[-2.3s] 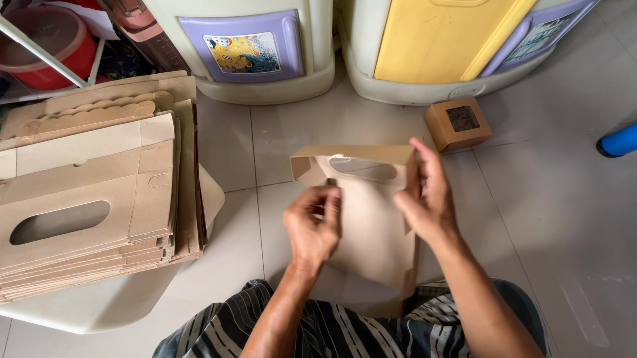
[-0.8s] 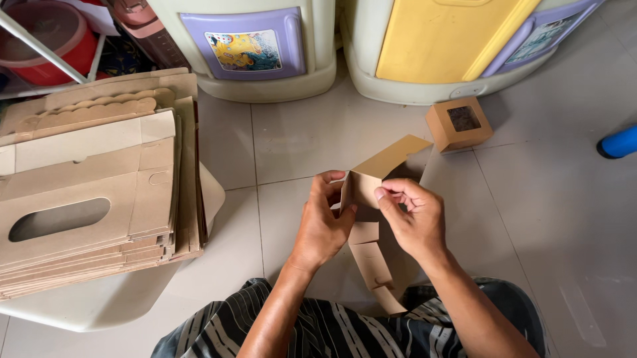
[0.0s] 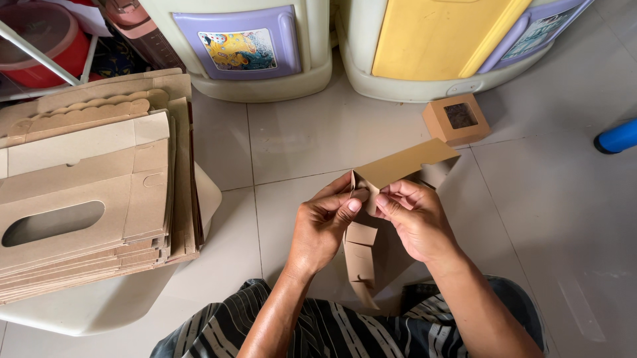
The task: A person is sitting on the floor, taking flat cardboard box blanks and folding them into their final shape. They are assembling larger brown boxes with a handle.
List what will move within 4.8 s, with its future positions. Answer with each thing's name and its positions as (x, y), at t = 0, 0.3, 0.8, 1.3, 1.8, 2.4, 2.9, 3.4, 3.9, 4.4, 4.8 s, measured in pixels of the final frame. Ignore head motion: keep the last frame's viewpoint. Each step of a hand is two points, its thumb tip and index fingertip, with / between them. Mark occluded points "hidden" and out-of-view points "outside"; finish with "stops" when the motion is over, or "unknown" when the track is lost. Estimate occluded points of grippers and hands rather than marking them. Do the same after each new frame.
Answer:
brown cardboard box with oval window: (390, 211) (393, 211) (387, 214) (390, 219) (388, 217) (379, 224) (369, 217) (332, 171) (356, 174) (377, 193) (396, 207)
left hand: (359, 200)/(365, 191) (357, 201)/(366, 195) (359, 197)/(365, 192) (356, 204)/(356, 213) (373, 213)/(363, 181) (375, 220)/(361, 172) (365, 213)/(333, 174) (301, 178)/(260, 179) (297, 176)/(266, 176) (368, 215)/(354, 171) (381, 217)/(355, 194)
right hand: (379, 195)/(378, 195) (380, 198)/(380, 196) (378, 194)/(374, 194) (365, 205)/(365, 203) (379, 191)/(371, 177) (380, 194)/(376, 206) (389, 176)/(382, 185) (394, 181)/(408, 192) (432, 165)/(439, 146) (452, 165)/(438, 161) (411, 186)/(398, 178)

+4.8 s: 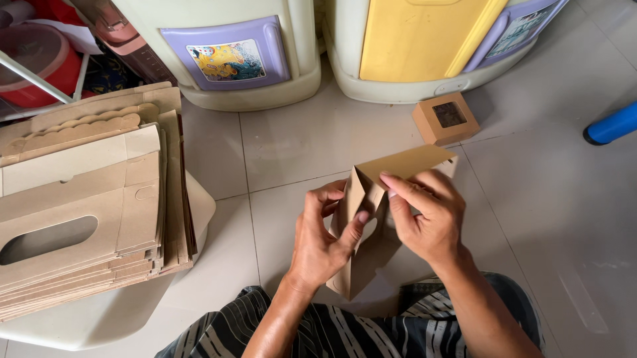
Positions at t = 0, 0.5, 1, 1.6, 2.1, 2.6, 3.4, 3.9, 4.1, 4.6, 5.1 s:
brown cardboard box with oval window: (383, 207) (373, 213) (376, 213) (376, 217) (374, 218) (380, 222) (390, 221) (387, 212) (386, 211) (384, 196) (357, 205)
left hand: (369, 217)/(342, 195) (350, 200)/(347, 194) (352, 202)/(347, 188) (332, 198)/(345, 195) (334, 203)/(339, 201) (340, 204)/(350, 197) (343, 205)/(349, 201) (362, 212)/(357, 187) (365, 216)/(358, 190) (355, 209)/(349, 186) (280, 194)/(283, 183)
right hand: (397, 186)/(384, 178) (375, 193)/(392, 165) (367, 197)/(393, 189) (365, 200)/(383, 190) (360, 203)/(363, 187) (370, 200)/(395, 188) (363, 196)/(367, 195) (373, 190)/(375, 184) (371, 193)/(367, 181) (358, 200)/(346, 206) (393, 169)/(421, 157)

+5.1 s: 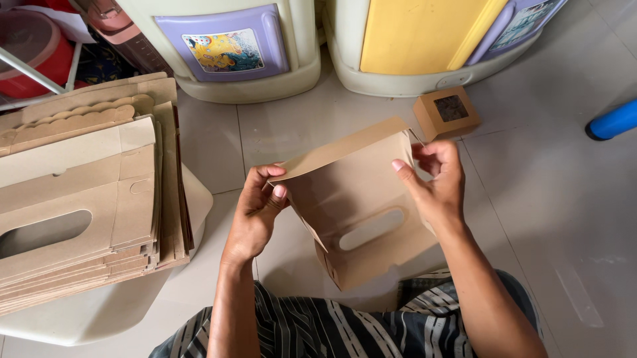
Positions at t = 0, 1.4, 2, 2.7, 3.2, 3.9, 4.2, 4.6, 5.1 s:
brown cardboard box with oval window: (356, 201) (362, 225) (365, 241) (383, 245) (384, 244) (386, 242) (385, 250) (386, 254) (374, 260)
left hand: (278, 189)/(281, 178) (327, 196)/(298, 168) (343, 201)/(328, 189) (369, 210)/(369, 213) (370, 213)/(368, 212) (369, 213)/(367, 213) (355, 207)/(361, 207) (359, 215)/(368, 213) (352, 215)/(363, 217)
right hand: (393, 164)/(423, 152) (389, 190)/(396, 181) (368, 200)/(365, 198) (378, 200)/(379, 200) (383, 202)/(382, 209) (380, 208)/(378, 217) (371, 210)/(376, 219) (370, 217)/(368, 219) (356, 221)/(350, 192)

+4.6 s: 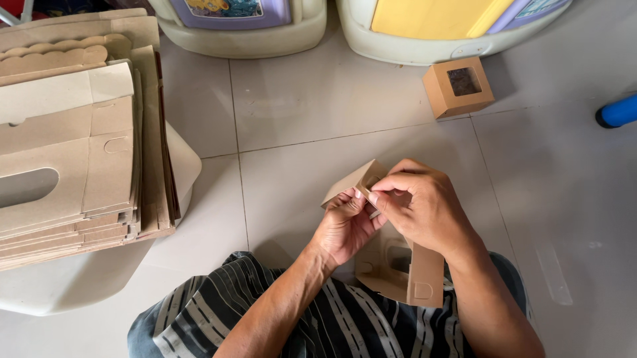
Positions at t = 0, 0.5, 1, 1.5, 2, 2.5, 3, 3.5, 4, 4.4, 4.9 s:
brown cardboard box with oval window: (388, 234) (376, 240) (367, 212) (344, 195) (347, 188) (358, 189) (356, 193) (347, 193) (342, 185) (350, 190) (350, 192)
left hand: (361, 191)/(370, 189) (353, 190)/(365, 193) (351, 168)/(357, 181) (310, 154)/(317, 170) (357, 194)/(363, 156) (369, 208)/(374, 170) (374, 206)/(362, 158) (373, 184)/(367, 170) (363, 180)/(351, 171) (365, 179)/(352, 174) (367, 187)/(357, 177)
right hand: (376, 194)/(373, 196) (362, 198)/(357, 166) (368, 190)/(370, 147) (351, 211)/(379, 201) (370, 177)/(382, 188) (358, 187)/(386, 173) (377, 172)/(375, 176) (382, 173)/(379, 175) (375, 170)/(370, 170) (377, 181)/(372, 175) (377, 188)/(370, 183)

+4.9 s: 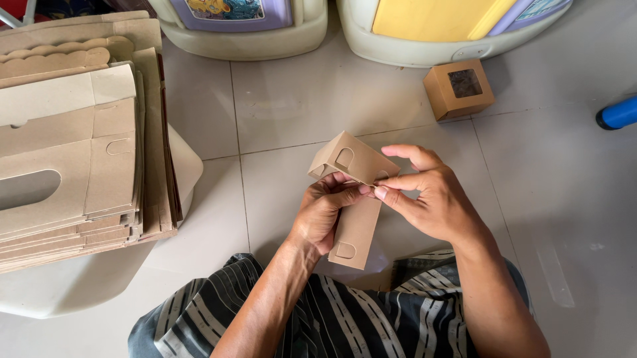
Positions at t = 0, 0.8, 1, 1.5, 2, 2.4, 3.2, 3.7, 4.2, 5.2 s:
brown cardboard box with oval window: (353, 194) (334, 188) (339, 190) (344, 188) (318, 186) (295, 164) (294, 171) (310, 178) (337, 181) (327, 187)
left hand: (370, 190)/(360, 180) (369, 182)/(361, 178) (371, 178)/(365, 174) (317, 153)/(329, 159) (262, 155)/(273, 154) (314, 169)/(315, 152) (339, 170)/(336, 182) (340, 172)/(346, 158) (362, 179)/(358, 168) (338, 185)/(341, 166)
right hand: (381, 191)/(373, 185) (371, 186)/(375, 171) (370, 186)/(372, 165) (381, 190)/(383, 141) (370, 238)/(347, 158) (348, 189)/(342, 166) (369, 165)/(371, 158) (342, 203)/(357, 175) (376, 182)/(382, 171) (377, 171)/(379, 160)

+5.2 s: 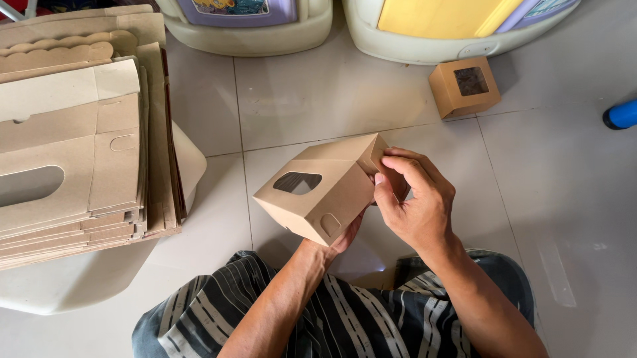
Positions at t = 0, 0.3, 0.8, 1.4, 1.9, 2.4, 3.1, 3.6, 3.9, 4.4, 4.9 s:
brown cardboard box with oval window: (330, 187) (329, 186) (334, 186) (342, 187) (334, 187) (324, 188) (330, 196) (332, 195) (322, 197) (341, 188) (367, 177)
left hand: (342, 184)/(345, 165) (315, 205)/(319, 190) (306, 213)/(311, 197) (309, 212)/(314, 197) (310, 210)/(315, 195) (344, 176)/(349, 160) (338, 174)/(344, 160) (345, 176)/(350, 159) (357, 179)/(360, 161) (364, 182)/(366, 161) (350, 176)/(338, 148)
right hand: (382, 172)/(384, 161) (390, 170)/(391, 163) (393, 173)/(393, 169) (386, 172)/(395, 174) (390, 173)/(395, 177) (381, 177)/(388, 181) (366, 186)/(359, 165) (364, 190)/(359, 170) (359, 194)/(356, 172) (369, 252)/(367, 150) (401, 206)/(404, 131)

